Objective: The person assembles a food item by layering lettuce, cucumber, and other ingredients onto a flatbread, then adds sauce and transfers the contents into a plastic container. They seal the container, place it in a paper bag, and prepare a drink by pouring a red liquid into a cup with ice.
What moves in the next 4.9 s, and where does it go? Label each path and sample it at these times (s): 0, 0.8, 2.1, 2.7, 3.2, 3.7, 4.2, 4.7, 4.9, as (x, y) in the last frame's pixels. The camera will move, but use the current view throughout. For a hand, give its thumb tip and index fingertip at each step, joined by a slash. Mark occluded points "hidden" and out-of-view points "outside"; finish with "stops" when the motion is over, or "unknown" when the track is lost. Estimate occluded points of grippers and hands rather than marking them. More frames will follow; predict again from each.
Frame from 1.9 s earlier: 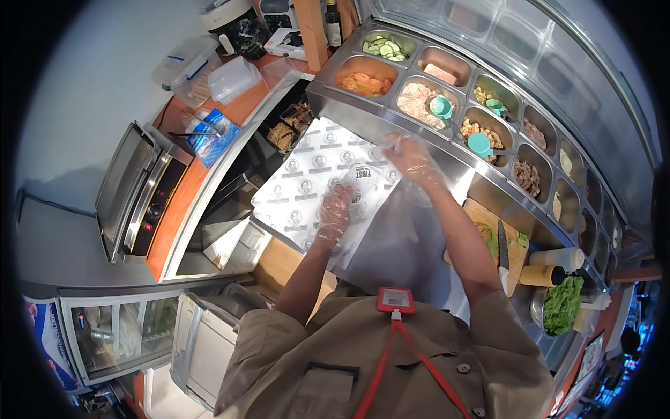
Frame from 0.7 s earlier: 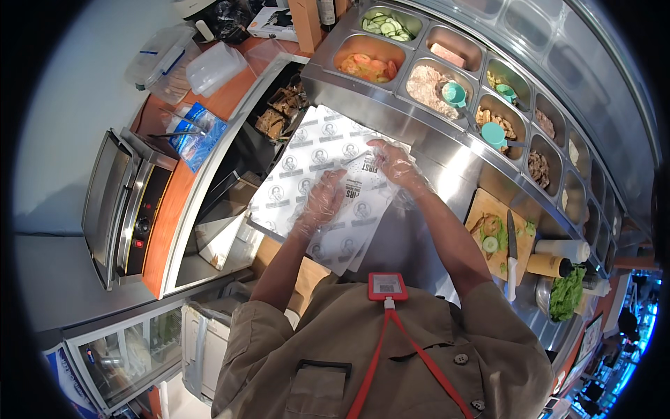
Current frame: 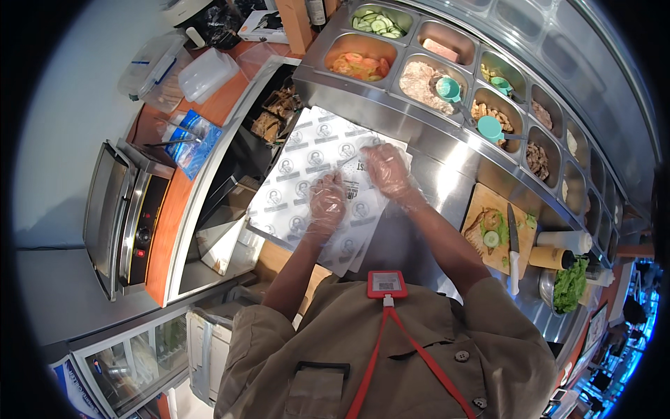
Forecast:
toast topped with lettuce, tomato and cucumber: (489, 229) (489, 229) (489, 229) (488, 228) (491, 227) (406, 180) (351, 176) stops
left hand: (341, 189)/(337, 176) (339, 196)/(327, 176) (337, 179)/(344, 168) (484, 213)/(486, 201) (487, 222)/(486, 211) (398, 178)/(396, 167) (341, 176)/(334, 167) (336, 175)/(335, 162) (341, 176)/(343, 164)
right hand: (371, 165)/(363, 151) (371, 175)/(362, 145) (418, 200)/(423, 192) (485, 241)/(497, 242) (488, 238)/(493, 240) (412, 192)/(420, 182) (357, 185)/(369, 176) (362, 185)/(369, 177) (359, 188)/(365, 172)

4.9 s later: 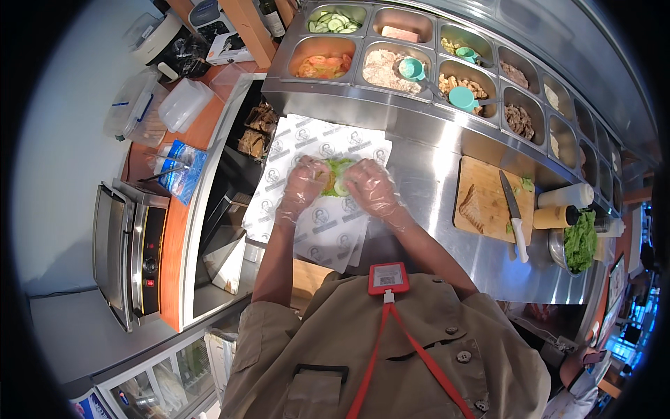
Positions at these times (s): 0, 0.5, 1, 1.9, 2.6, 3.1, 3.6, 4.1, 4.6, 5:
teal measuring scoop: (467, 53) (467, 53) (467, 53) (452, 41) (461, 57) (468, 46) (470, 50) (473, 55) (438, 62) (344, 157)
left hand: (327, 176)/(326, 164) (326, 177)/(331, 171) (322, 171)/(324, 169) (289, 189)/(289, 181) (306, 189)/(307, 183) (309, 192)/(308, 181) (308, 203)/(306, 191) (307, 204)/(306, 192) (321, 205)/(310, 188) (346, 191)/(318, 173)
right hand: (345, 183)/(347, 166) (352, 179)/(360, 178) (353, 177)/(355, 178) (460, 49)/(460, 49) (460, 53)/(460, 55) (484, 43)/(481, 49) (479, 48)/(480, 53) (485, 52)/(482, 55) (466, 74)/(459, 76) (360, 171)/(358, 166)

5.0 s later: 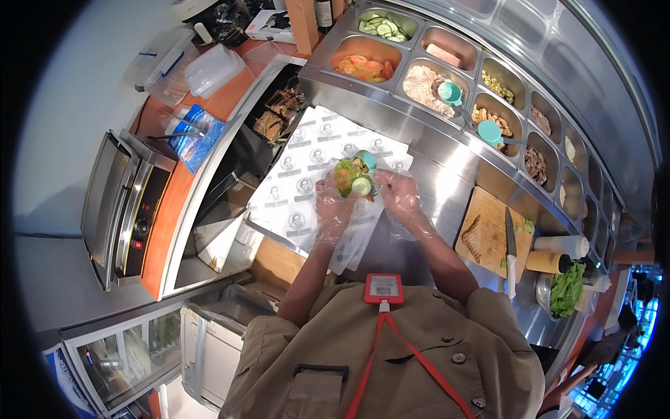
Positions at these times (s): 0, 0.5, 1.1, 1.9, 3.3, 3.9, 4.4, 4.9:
teal measuring scoop: (365, 161) (357, 169) (366, 164) (361, 166) (384, 146) (505, 95) stops
left hand: (357, 195)/(334, 171) (351, 187)/(340, 169) (351, 188)/(342, 169) (354, 191)/(341, 170) (336, 195)/(333, 173) (316, 183)/(301, 168) (418, 220)/(422, 208) (537, 215)/(542, 214)
right hand: (377, 179)/(376, 173) (374, 192)/(370, 180) (378, 184)/(376, 176) (380, 184)/(375, 173) (407, 166)/(403, 163) (521, 105)/(531, 105) (566, 243)/(572, 231) (558, 274)/(586, 253)

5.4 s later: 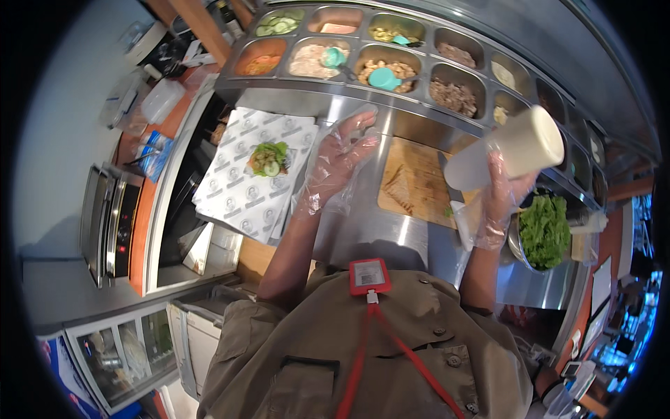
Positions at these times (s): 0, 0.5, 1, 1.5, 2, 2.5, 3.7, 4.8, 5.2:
white sauce squeeze bottle: (505, 150) (465, 173) (418, 121) (271, 113) (279, 93) (438, 154) (456, 152) (255, 116) (236, 113)
left hand: (371, 139)/(371, 118) (294, 204)/(294, 199) (256, 195)/(256, 191) (260, 200)/(256, 188) (263, 198)/(261, 186) (259, 188)/(259, 176) (247, 188)/(246, 180) (228, 211)/(227, 204) (234, 206)/(236, 199)
right hand: (491, 154)/(522, 140) (446, 178)/(472, 165) (405, 130)/(423, 109) (262, 121)/(275, 103) (270, 104)/(291, 75) (431, 141)/(470, 136) (443, 149)/(486, 141) (250, 115)/(260, 95) (232, 109)/(242, 89)

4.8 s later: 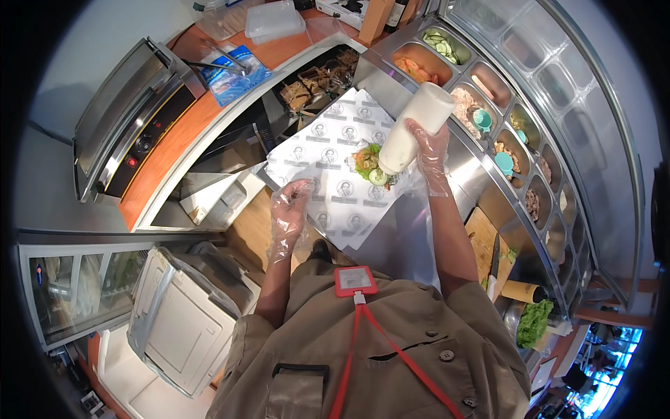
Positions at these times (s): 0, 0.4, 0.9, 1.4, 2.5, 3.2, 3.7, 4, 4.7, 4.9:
triangular toast slice: (465, 251) (465, 251) (465, 251) (465, 251) (458, 246) (377, 162) (372, 160) (369, 166) (375, 158) (375, 158)
white sauce squeeze bottle: (416, 128) (400, 111) (411, 114) (496, 164) (535, 273) (536, 277) (544, 276) stops
steel bowl of lettuce: (530, 324) (530, 324) (530, 324) (530, 324) (530, 324) (530, 324) (530, 324) (530, 324) (521, 323) (510, 359)
left hand: (306, 192)/(308, 183) (314, 188)/(317, 182) (310, 186)/(313, 179) (317, 187)/(321, 177) (454, 254)/(454, 233) (374, 149)/(378, 144) (379, 144)/(380, 141) (370, 159)/(369, 157) (424, 341)/(424, 335) (416, 353)/(424, 341)
right hand: (406, 120)/(420, 107) (393, 101)/(407, 88) (405, 105)/(416, 94) (519, 166)/(511, 152) (542, 283)/(547, 268) (538, 269)/(539, 252) (522, 285)/(522, 280) (497, 292)/(497, 285) (509, 344)/(506, 340) (495, 380)/(497, 376)

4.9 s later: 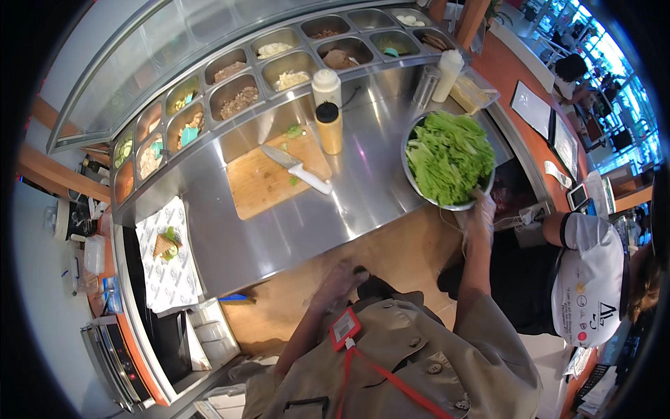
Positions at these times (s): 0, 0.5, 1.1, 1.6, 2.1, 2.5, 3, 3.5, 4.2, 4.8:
steel bowl of lettuce: (449, 159) (485, 273) (375, 258) (282, 238) hidden hidden hidden hidden hidden hidden
stainless steel fridge door: hidden (306, 251) (296, 357) (293, 334) (304, 318) (315, 285) hidden hidden hidden hidden
left hand: (362, 278)/(357, 261) (390, 229)/(375, 222) (330, 413)/(324, 415) (329, 410)/(324, 412) (359, 371)/(358, 366) (392, 306)/(384, 295) (317, 242)/(308, 238) (305, 180)/(302, 180) (283, 168)/(279, 163) (210, 239)/(213, 244)
right hand: (475, 189)/(474, 182) (501, 298)/(502, 286) (404, 267)/(402, 259) (305, 243)/(306, 238) (325, 284)/(326, 285) (408, 252)/(407, 253) (291, 154)/(284, 143) (291, 144)/(291, 141) (283, 135)/(272, 126) (233, 220)/(220, 222)

